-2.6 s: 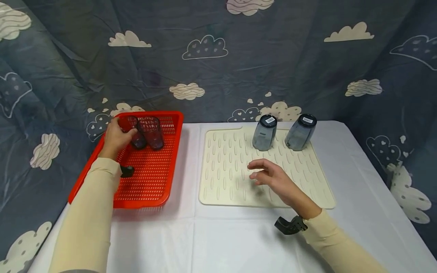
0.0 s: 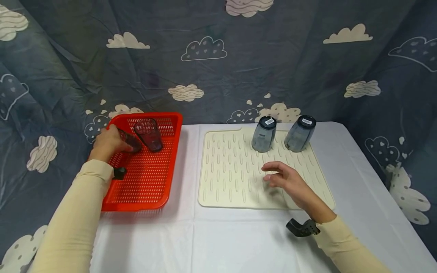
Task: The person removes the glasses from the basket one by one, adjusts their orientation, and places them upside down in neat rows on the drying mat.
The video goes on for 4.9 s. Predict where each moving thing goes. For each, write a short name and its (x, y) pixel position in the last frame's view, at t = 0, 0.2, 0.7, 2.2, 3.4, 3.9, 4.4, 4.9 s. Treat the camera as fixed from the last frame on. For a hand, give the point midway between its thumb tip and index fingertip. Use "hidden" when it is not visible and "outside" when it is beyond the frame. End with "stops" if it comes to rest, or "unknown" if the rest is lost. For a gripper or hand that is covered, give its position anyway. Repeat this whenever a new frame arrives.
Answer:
tall smoky gray glass: (128, 140) (126, 140) (106, 125) (188, 119) (231, 146) (239, 157) (241, 162) (244, 167)
left hand: (131, 140) (131, 139) (107, 121) (181, 119) (222, 143) (231, 154) (232, 159) (237, 165)
right hand: (270, 171) (270, 172) (272, 170) (276, 169) (277, 169) (273, 169) (276, 160) (269, 161)

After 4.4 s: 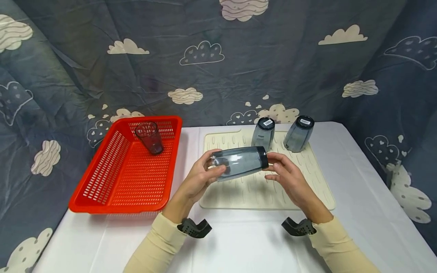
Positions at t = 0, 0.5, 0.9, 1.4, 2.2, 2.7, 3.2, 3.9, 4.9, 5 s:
tall smoky gray glass: (239, 162) (242, 167) (241, 169) (243, 173) (249, 136) (237, 128) (230, 125) (231, 135) stops
left hand: (231, 159) (236, 165) (234, 166) (236, 170) (212, 166) (202, 165) (202, 167) (207, 167) (210, 169) (211, 169)
right hand: (274, 160) (266, 161) (260, 162) (260, 165) (267, 129) (253, 117) (240, 112) (236, 122) stops

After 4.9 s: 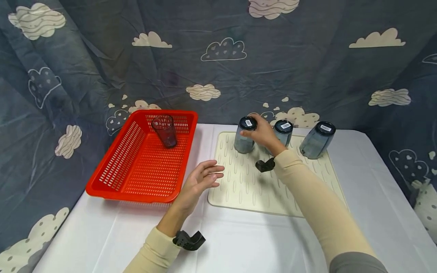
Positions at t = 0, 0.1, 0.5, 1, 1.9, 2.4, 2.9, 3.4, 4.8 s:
left hand: (224, 168) (225, 168) (226, 170) (228, 170) (216, 167) (194, 146) (155, 117) (156, 122) (175, 129)
right hand: (251, 124) (250, 124) (249, 124) (250, 126) (292, 162) (307, 172) (310, 177) (309, 176) (314, 184)

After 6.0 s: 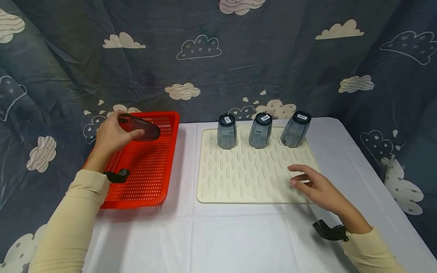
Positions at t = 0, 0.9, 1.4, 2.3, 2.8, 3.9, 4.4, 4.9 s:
tall smoky gray glass: (139, 127) (160, 117) (176, 126) (229, 169) (261, 188) (279, 178) (349, 148) (328, 148)
left hand: (143, 122) (150, 110) (166, 119) (220, 161) (252, 177) (246, 177) (228, 168) (223, 172)
right hand: (294, 174) (293, 174) (299, 172) (309, 170) (285, 192) (298, 178) (369, 141) (340, 139)

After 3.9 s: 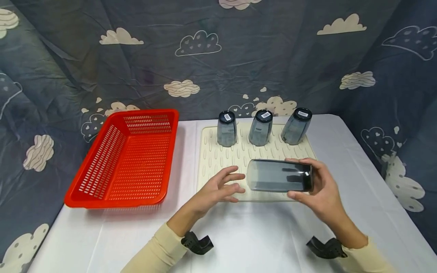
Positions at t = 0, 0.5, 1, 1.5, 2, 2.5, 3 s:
tall smoky gray glass: (280, 176) (351, 145) (329, 146) (306, 149) (300, 151) stops
left hand: (246, 175) (227, 167) (223, 171) (223, 173) (223, 176) (222, 178) (225, 180)
right hand: (298, 177) (372, 138) (342, 137) (314, 136) (309, 139) stops

